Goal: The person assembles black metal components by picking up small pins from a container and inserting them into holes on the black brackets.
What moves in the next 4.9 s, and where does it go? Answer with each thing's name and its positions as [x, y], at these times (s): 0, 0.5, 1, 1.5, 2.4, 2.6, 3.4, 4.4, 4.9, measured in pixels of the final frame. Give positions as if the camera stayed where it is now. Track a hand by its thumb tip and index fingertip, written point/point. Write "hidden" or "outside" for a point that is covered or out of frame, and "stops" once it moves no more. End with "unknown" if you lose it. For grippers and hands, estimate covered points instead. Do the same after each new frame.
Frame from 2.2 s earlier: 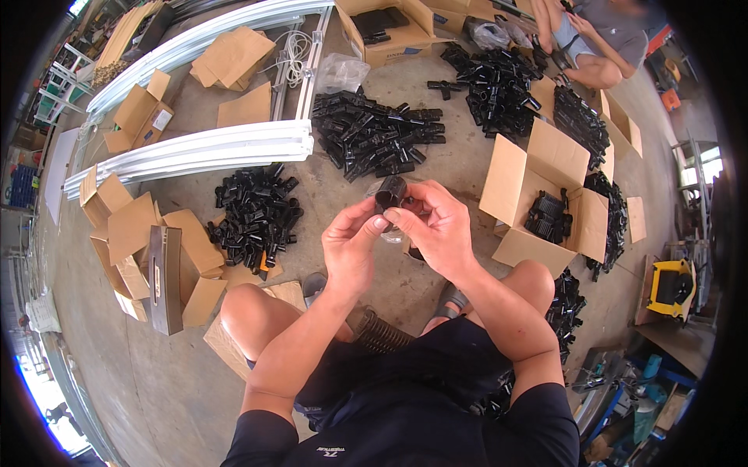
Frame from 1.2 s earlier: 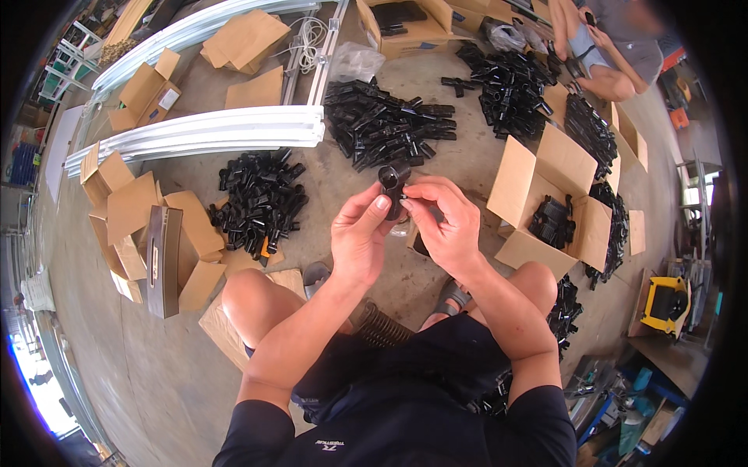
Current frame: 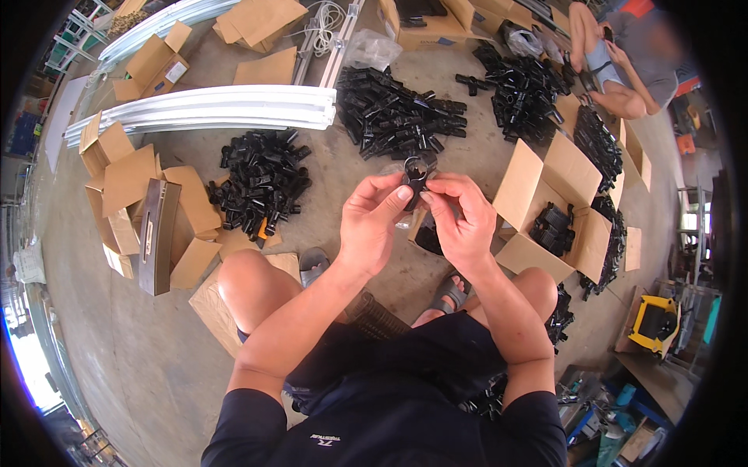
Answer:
black metal clamp bracket: [415, 181] [415, 182] [417, 185] [417, 184] [435, 170] [430, 167] [424, 174] [424, 179] hidden
left hand: [402, 191]/[402, 178] [403, 193]/[401, 180] [405, 196]/[404, 181] [405, 196]/[404, 183] [423, 185]/[421, 177] [420, 183]/[417, 175] [414, 183]/[416, 176] [411, 192]/[413, 187] [309, 165]/[310, 163]
right hand: [427, 192]/[432, 184] [428, 193]/[432, 185] [430, 191]/[442, 190] [429, 193]/[439, 195] [445, 180]/[447, 182] [443, 177]/[449, 180] [433, 183]/[444, 182] [431, 191]/[441, 205] [424, 216]/[433, 211]

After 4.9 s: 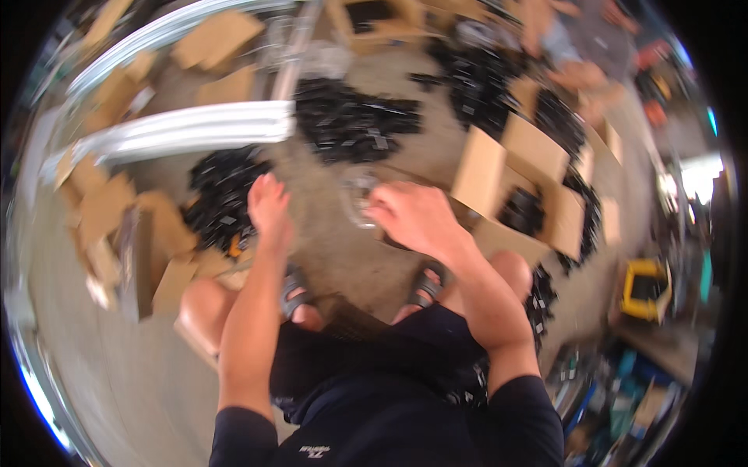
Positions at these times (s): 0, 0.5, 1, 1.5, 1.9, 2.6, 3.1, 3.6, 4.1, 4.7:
black metal clamp bracket: hidden hidden hidden [477, 207] [497, 175] [361, 201] [353, 209] [357, 200] [366, 204] [373, 207]
left hand: [265, 179]/[266, 177] [301, 304]/[300, 302] [285, 320]/[282, 320] [288, 317]/[283, 318] [368, 249]/[364, 246] [357, 212]/[367, 200] [355, 211]/[369, 208] [345, 202]/[360, 190] [367, 228]/[367, 197] [369, 232]/[365, 199]
right hand: [375, 211]/[384, 205] [536, 181]/[537, 188] [502, 209]/[505, 213] [476, 208]/[485, 208] [495, 167]/[494, 183] [372, 193]/[365, 196] [365, 203]/[362, 193] [368, 203]/[366, 175] [375, 222]/[370, 188] [375, 220]/[370, 190]

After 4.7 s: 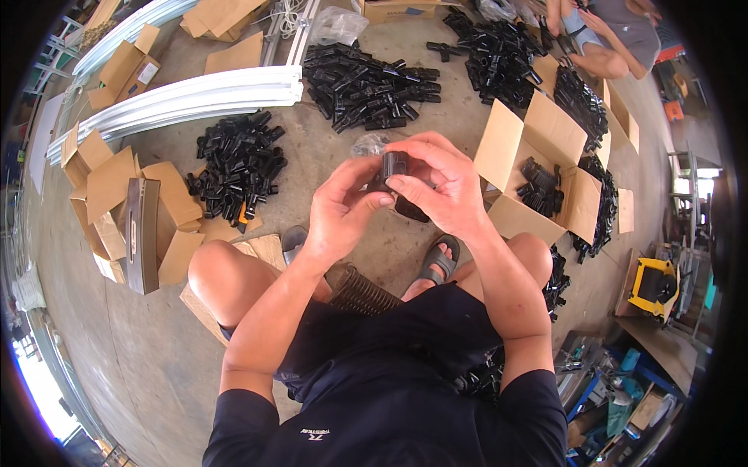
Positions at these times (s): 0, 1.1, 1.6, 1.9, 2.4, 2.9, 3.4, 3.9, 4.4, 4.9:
black metal clamp bracket: [393, 169] [396, 164] [383, 154] [390, 165] [391, 163] [384, 173] [390, 170] [359, 131] [333, 118] [335, 130]
small black pin: hidden hidden hidden hidden [420, 152] [393, 169] hidden hidden hidden hidden
left hand: [386, 196]/[385, 161] [390, 195]/[385, 158] [377, 177]/[352, 130] [379, 183]/[368, 131] [374, 182]/[379, 135] [374, 189]/[383, 141] [377, 189]/[389, 143] [355, 152]/[347, 127] [324, 145]/[324, 121] [330, 150]/[332, 133]
right hand: [394, 182]/[390, 151] [401, 168]/[396, 143] [422, 130]/[420, 142] [425, 200]/[426, 201] [425, 145]/[430, 150] [404, 173]/[402, 166] [403, 181]/[396, 165] [401, 162]/[404, 161] [380, 179]/[379, 178] [357, 172]/[358, 167]

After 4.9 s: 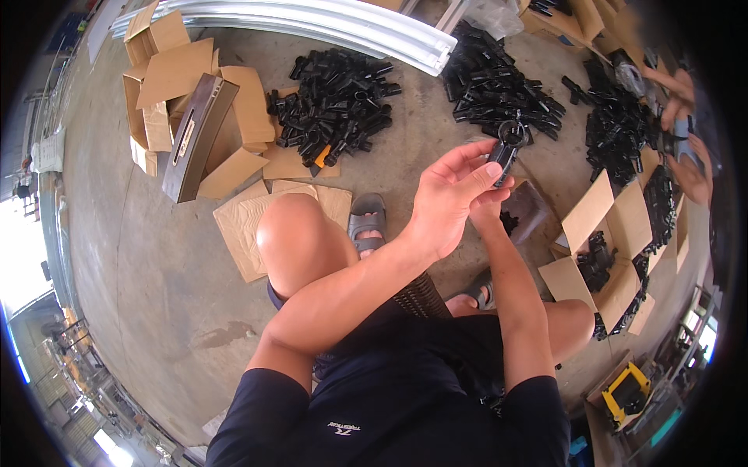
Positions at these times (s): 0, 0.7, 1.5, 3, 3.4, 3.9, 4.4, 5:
black metal clamp bracket: [505, 149] [523, 186] [531, 186] [534, 193] [536, 193] [537, 195] [537, 195] [443, 134]
left hand: [494, 168]/[496, 147] [506, 198]/[513, 179] [511, 194]/[519, 176] [517, 205]/[525, 188] [520, 204]/[528, 187] [521, 205]/[528, 188] [520, 206]/[527, 187] [445, 153]/[435, 139]
right hand: [463, 173]/[464, 166] [539, 209]/[544, 198] [540, 204]/[546, 197] [537, 202]/[546, 202] [539, 202]/[546, 202] [540, 200]/[547, 200] [538, 203]/[545, 208] [520, 200]/[531, 213]

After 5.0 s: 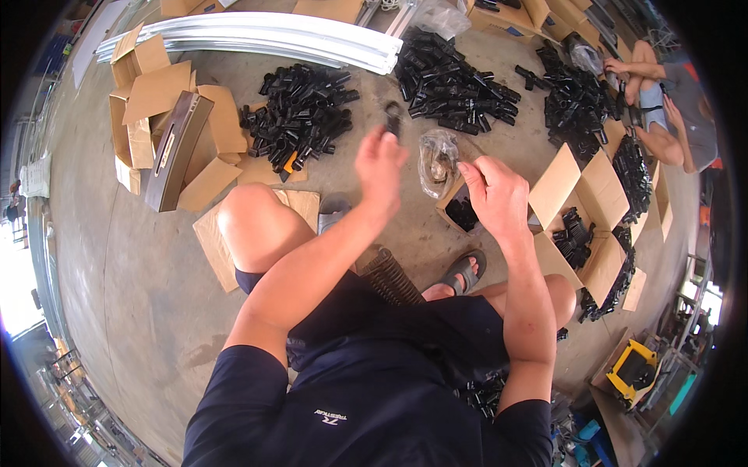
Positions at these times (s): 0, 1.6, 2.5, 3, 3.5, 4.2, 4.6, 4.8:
black metal clamp bracket: hidden [583, 228] [583, 228] [583, 228] [569, 216] [564, 204] [566, 163] [508, 164]
left hand: [395, 137]/[387, 127] [283, 298]/[262, 270] [272, 177]/[263, 162] [333, 272]/[334, 254] [357, 262]/[356, 236] [389, 250]/[387, 228] [542, 195]/[545, 172] [510, 160]/[530, 157]
right hand: [467, 163]/[481, 176] [497, 198]/[513, 202] [264, 186]/[263, 176] [628, 168]/[617, 150] [567, 219]/[566, 223] [562, 210]/[557, 215] [571, 186]/[571, 181] [515, 194]/[530, 176]

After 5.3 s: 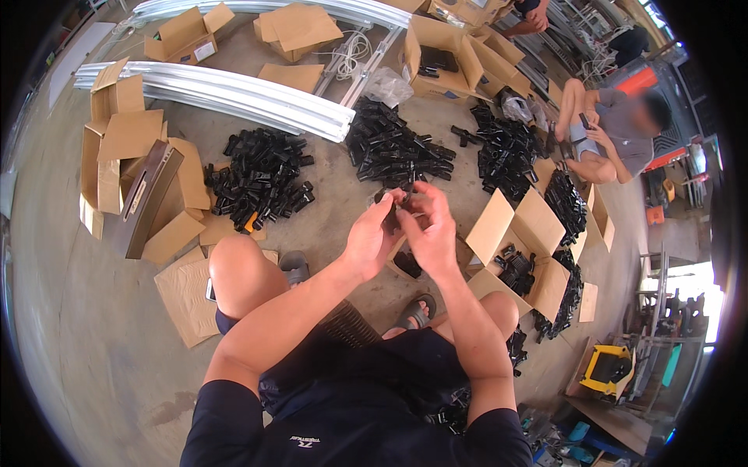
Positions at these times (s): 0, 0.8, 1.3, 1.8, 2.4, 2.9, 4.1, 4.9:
black metal clamp bracket: [397, 198] [401, 204] [407, 217] [397, 211] [411, 212] [417, 218] [422, 216] [416, 198]
left hand: [385, 196]/[404, 194] [405, 207]/[416, 198] [409, 225]/[415, 204] [395, 218]/[401, 206] [406, 220]/[412, 202] [412, 237]/[416, 213] [415, 238]/[416, 209] [406, 212]/[399, 170]
right hand: [402, 214]/[417, 187] [417, 218]/[419, 191] [432, 208]/[426, 202] [413, 209]/[413, 195] [424, 223]/[428, 193] [424, 231]/[429, 202] [432, 217]/[432, 198] [421, 227]/[425, 229]

